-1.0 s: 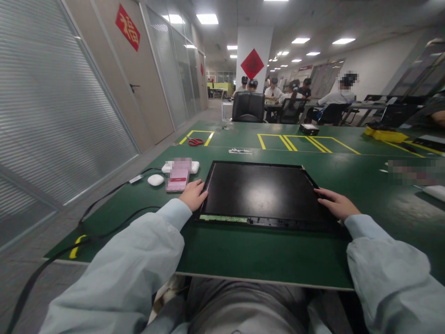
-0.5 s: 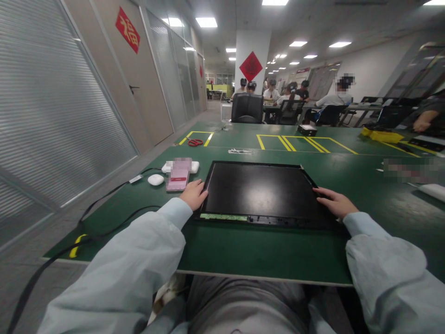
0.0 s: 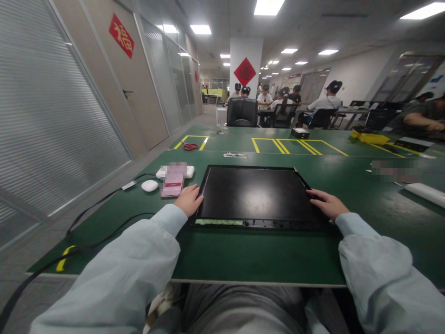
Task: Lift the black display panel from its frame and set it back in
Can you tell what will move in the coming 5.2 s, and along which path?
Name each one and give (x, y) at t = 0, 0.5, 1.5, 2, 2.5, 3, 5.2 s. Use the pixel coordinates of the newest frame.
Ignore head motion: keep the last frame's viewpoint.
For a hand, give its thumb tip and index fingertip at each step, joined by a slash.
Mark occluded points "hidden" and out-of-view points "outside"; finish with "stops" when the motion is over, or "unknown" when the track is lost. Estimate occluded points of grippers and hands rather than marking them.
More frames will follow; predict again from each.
black display panel: (255, 194) (255, 194) (255, 194) (255, 189) (255, 190) (256, 188) (326, 172)
left hand: (201, 196)/(202, 191) (201, 196)/(202, 192) (202, 197)/(204, 192) (204, 189)/(204, 183) (204, 188)/(200, 179) (207, 185)/(207, 184) (210, 202)/(211, 192)
right hand: (310, 199)/(304, 193) (310, 199)/(304, 193) (309, 199)/(304, 193) (310, 199)/(304, 192) (311, 198)/(304, 193) (311, 198)/(305, 193) (355, 186)/(360, 178)

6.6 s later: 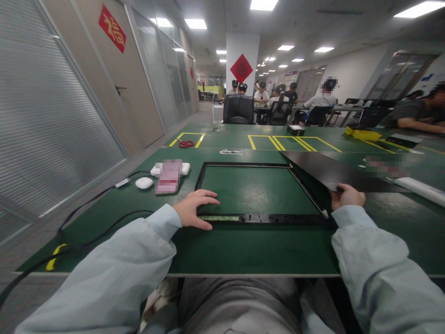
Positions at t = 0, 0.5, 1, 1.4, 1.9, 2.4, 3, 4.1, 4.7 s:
black display panel: (332, 172) (329, 170) (325, 168) (288, 161) (269, 175) (242, 175) (248, 180) (252, 186) (252, 186)
left hand: (209, 230)/(219, 204) (210, 229)/(218, 205) (213, 201)/(215, 192) (201, 180)/(202, 178) (201, 186)/(203, 178) (186, 176)/(189, 168) (197, 184)/(195, 175) (203, 191)/(202, 184) (203, 190)/(202, 182)

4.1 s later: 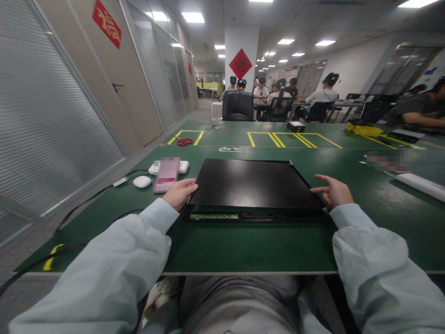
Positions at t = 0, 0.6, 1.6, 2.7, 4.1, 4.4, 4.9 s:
right hand: (321, 180)/(313, 175) (327, 172)/(313, 175) (324, 172)/(312, 176) (314, 184)/(310, 183) (306, 193)/(303, 190) stops

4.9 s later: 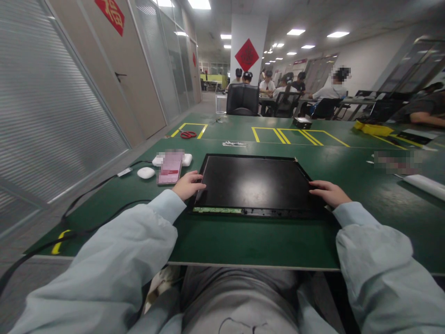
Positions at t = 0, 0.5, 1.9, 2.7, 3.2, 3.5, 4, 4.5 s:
left hand: (207, 187)/(205, 180) (209, 191)/(208, 175) (205, 205)/(210, 193) (204, 203)/(211, 193) (206, 205)/(211, 192) (206, 204)/(211, 193) (209, 202)/(211, 193) (205, 192)/(207, 178)

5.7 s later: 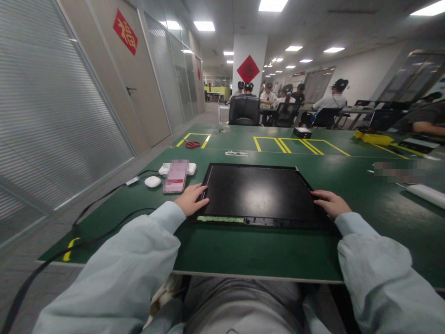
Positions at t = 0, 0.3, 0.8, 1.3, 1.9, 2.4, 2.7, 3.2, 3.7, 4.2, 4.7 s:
black display panel: (257, 192) (257, 192) (257, 192) (257, 192) (257, 192) (256, 188) (256, 188) (257, 186) (257, 186) (257, 184) (261, 178)
left hand: (209, 199)/(207, 188) (208, 199)/(206, 188) (207, 199)/(207, 189) (205, 197)/(207, 188) (204, 198)/(208, 190) (203, 188)/(206, 179) (203, 186)/(202, 178) (206, 182)/(207, 182) (211, 188)/(210, 181) (210, 188)/(210, 180) (205, 184)/(205, 174)
right hand: (313, 200)/(310, 196) (313, 200)/(309, 195) (313, 200)/(309, 196) (313, 200)/(309, 196) (313, 200)/(308, 195) (312, 200)/(309, 196) (312, 200)/(308, 196) (312, 200)/(308, 196) (312, 200)/(308, 196) (312, 200)/(309, 194) (319, 189)/(317, 186)

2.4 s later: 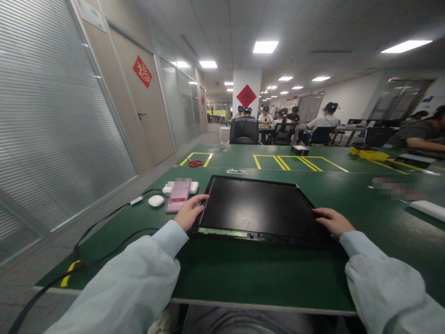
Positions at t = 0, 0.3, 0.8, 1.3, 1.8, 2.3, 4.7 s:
black display panel: (257, 206) (257, 206) (258, 203) (259, 204) (258, 202) (262, 196) (337, 193)
left hand: (206, 207)/(209, 197) (206, 204)/(205, 196) (209, 200)/(209, 200) (213, 207)/(213, 200) (213, 206)/(212, 199) (208, 203)/(208, 192) (217, 221)/(218, 213)
right hand: (316, 218)/(312, 214) (316, 218)/(311, 214) (316, 218)/(311, 214) (316, 218)/(311, 213) (316, 218)/(312, 211) (320, 206)/(318, 203) (332, 206)/(335, 201)

